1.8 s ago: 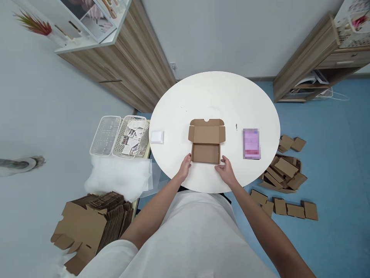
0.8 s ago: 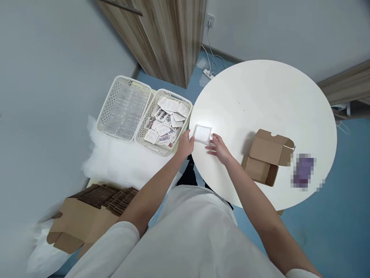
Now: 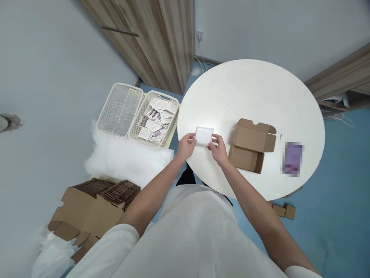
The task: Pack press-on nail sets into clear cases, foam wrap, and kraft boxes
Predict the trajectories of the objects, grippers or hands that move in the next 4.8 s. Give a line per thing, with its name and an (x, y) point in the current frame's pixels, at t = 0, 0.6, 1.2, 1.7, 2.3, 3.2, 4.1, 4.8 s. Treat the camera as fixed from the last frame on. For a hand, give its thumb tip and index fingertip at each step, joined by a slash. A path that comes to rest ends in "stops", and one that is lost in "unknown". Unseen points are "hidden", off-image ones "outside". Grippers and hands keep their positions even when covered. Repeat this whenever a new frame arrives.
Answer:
kraft cardboard box: (247, 158) (247, 158) (247, 158) (247, 158) (245, 156) (237, 163) (238, 164) (243, 162)
white foam-wrapped case: (203, 136) (249, 157) (246, 159) (250, 161) (250, 161) hidden hidden hidden
left hand: (196, 140)/(196, 134) (237, 160)/(238, 154) (239, 167)/(239, 167) (236, 137)/(232, 139) (232, 140)/(235, 142) (231, 171)/(223, 156) (226, 182)/(231, 165) (233, 162)/(228, 160)
right hand: (210, 143)/(212, 135) (252, 166)/(252, 161) (248, 167)/(244, 163) (288, 150)/(272, 147) (284, 157)/(268, 148) (256, 174)/(257, 165) (251, 186)/(256, 170) (271, 166)/(269, 174)

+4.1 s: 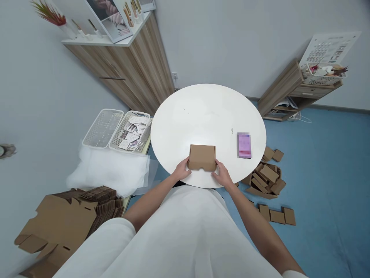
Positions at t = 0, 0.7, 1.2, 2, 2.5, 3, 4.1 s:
kraft cardboard box: (202, 158) (202, 152) (202, 153) (202, 155) (198, 156) (188, 156) (185, 159)
left hand: (189, 171)/(193, 157) (192, 152)/(189, 152) (191, 153)/(192, 146) (189, 154)/(189, 148) (185, 162)/(185, 153) (184, 164)/(177, 154) (179, 159)/(178, 153)
right hand: (213, 172)/(215, 158) (216, 147)/(218, 156) (216, 148)/(217, 155) (215, 158)/(213, 152) (210, 164)/(210, 157) (197, 171)/(196, 166) (193, 166)/(200, 160)

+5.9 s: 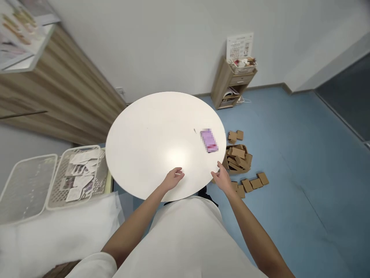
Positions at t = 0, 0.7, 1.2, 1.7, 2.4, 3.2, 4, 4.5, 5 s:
card of purple press-on nails: hidden hidden hidden hidden hidden (70, 185) (101, 187) (138, 181) (156, 174)
left hand: (183, 174)/(182, 170) (138, 201)/(137, 195) (110, 218)/(107, 212) (75, 198)/(73, 194) (82, 190)/(81, 184) (69, 191)/(71, 187) (92, 193)/(101, 191) (126, 182)/(134, 177) (147, 179)/(151, 179)

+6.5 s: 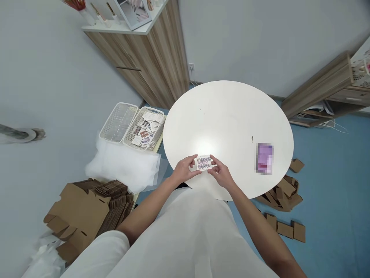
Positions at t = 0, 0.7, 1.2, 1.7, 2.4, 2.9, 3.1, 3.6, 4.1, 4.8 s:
card of purple press-on nails: (204, 162) (186, 154) (174, 147) (173, 146) (174, 141) stops
left hand: (201, 172)/(199, 155) (182, 160)/(181, 151) (170, 153)/(170, 143) (169, 152)/(169, 143) (169, 149)/(170, 139) (169, 146)/(168, 138) (168, 148)/(167, 141) (171, 171)/(171, 166) (151, 184)/(152, 176) (112, 187)/(115, 176)
right hand: (209, 170)/(211, 156) (190, 160)/(192, 148) (176, 152)/(180, 143) (174, 152)/(180, 145) (173, 146)/(179, 141) (174, 145)/(180, 141) (177, 149)/(182, 146) (188, 168)/(190, 163) (168, 178)/(169, 174) (125, 175)/(129, 170)

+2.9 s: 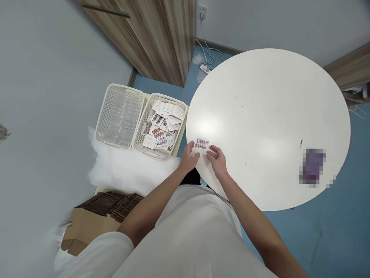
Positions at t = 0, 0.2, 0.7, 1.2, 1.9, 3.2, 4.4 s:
clear plastic case: hidden hidden hidden hidden hidden (113, 138) (104, 154)
left hand: (199, 154)/(194, 141) (198, 156)/(193, 145) (206, 187)/(203, 178) (191, 210)/(185, 195) (142, 220)/(140, 200) (110, 143)/(109, 130) (93, 155)/(100, 146)
right hand: (208, 155)/(211, 147) (213, 160)/(215, 153) (230, 185)/(228, 176) (208, 201)/(206, 192) (157, 206)/(158, 193) (110, 145)/(110, 136) (109, 154)/(112, 144)

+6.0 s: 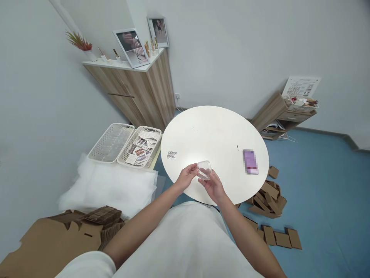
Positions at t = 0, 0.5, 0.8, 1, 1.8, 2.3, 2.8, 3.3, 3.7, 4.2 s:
clear plastic case: (204, 170) (212, 167) (209, 165) (207, 164) (217, 164) (224, 169) (226, 170) (228, 171) (226, 170) (223, 167)
left hand: (198, 170)/(199, 167) (208, 167)/(206, 166) (205, 164)/(203, 159) (203, 163)/(202, 159) (213, 169)/(208, 166) (218, 171)/(217, 174) (223, 181)/(218, 163) (226, 180)/(223, 163) (222, 177)/(218, 164) (218, 180)/(215, 170)
right hand: (211, 173)/(206, 172) (220, 168)/(217, 168) (217, 172)/(218, 163) (212, 176)/(213, 163) (220, 168)/(223, 162) (227, 172)/(227, 161) (231, 180)/(230, 168) (232, 180)/(232, 169) (231, 178)/(231, 168) (229, 165)/(225, 165)

